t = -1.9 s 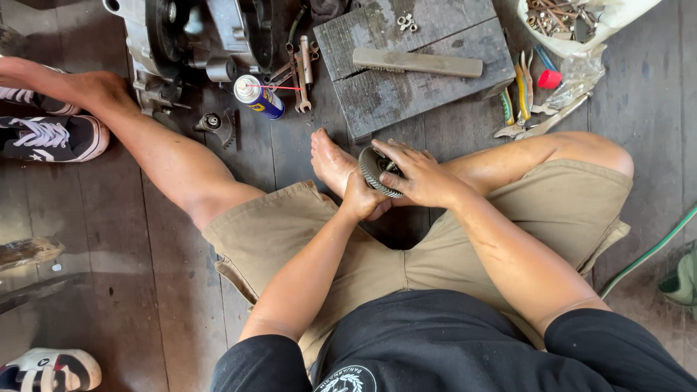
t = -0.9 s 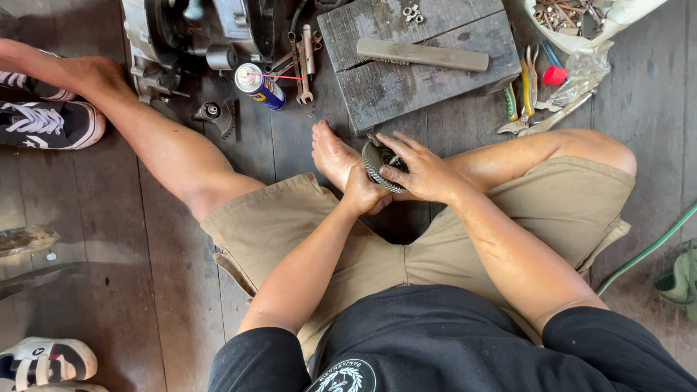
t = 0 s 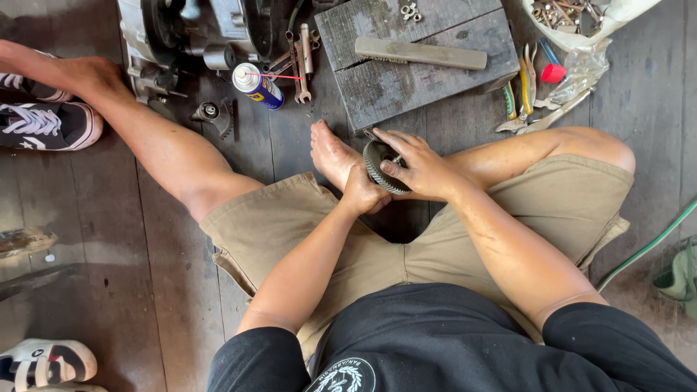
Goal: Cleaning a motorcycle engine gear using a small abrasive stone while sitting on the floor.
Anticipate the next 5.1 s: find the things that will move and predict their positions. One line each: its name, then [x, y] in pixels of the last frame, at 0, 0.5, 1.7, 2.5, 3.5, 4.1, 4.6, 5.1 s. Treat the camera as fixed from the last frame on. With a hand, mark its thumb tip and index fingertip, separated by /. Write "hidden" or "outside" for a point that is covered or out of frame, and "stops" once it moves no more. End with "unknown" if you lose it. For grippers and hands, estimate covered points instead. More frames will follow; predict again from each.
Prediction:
left hand: [401, 184]/[393, 183] [401, 182]/[393, 183] [409, 186]/[398, 164] [402, 185]/[393, 166] [408, 178]/[397, 164] [404, 178]/[394, 170] stops
right hand: [380, 166]/[374, 131] [375, 187]/[370, 143] [376, 183]/[373, 146] [383, 185]/[374, 146] [393, 174]/[369, 150] [386, 183]/[373, 143] [385, 188]/[373, 149] [390, 178]/[370, 143]

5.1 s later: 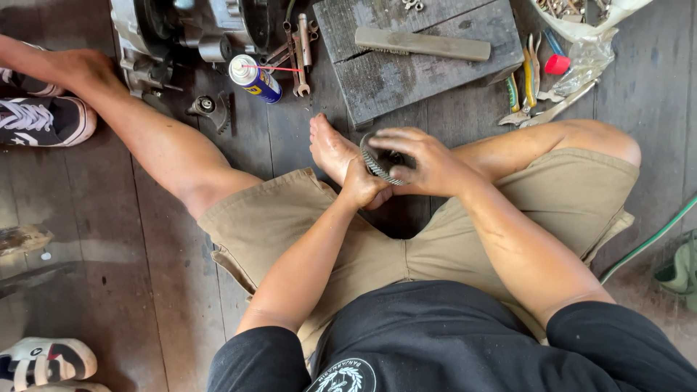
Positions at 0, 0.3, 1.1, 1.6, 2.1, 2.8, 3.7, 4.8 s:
right hand: [391, 175]/[369, 140] [389, 172]/[374, 139] [386, 175]/[374, 139] [382, 169]/[375, 132] [376, 163]/[373, 129] [380, 150]/[385, 134] [376, 149]/[385, 124] [378, 155]/[381, 131]

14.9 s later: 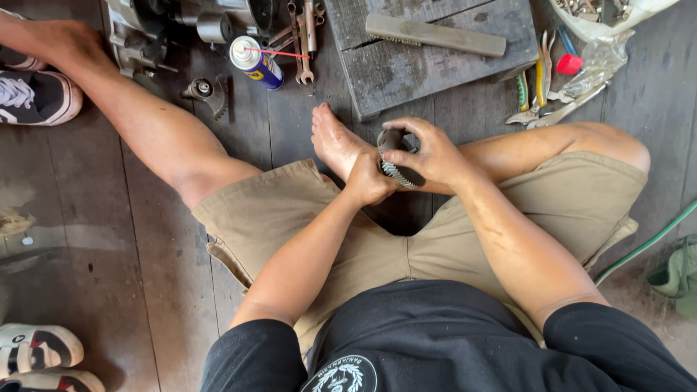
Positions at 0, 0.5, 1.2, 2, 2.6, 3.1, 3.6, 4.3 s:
right hand: [380, 159]/[383, 125] [378, 160]/[380, 126] [383, 145]/[386, 123] [381, 143]/[385, 121] [381, 148]/[383, 123] [376, 165]/[377, 129] [383, 157]/[394, 130] [382, 153]/[390, 126]

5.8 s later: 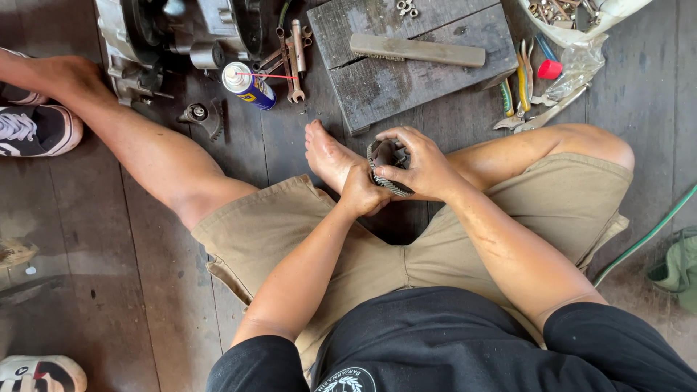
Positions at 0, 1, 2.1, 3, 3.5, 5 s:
small dark abrasive piece: [386, 152] [385, 154] [383, 153] [383, 154] [386, 149] [388, 137]

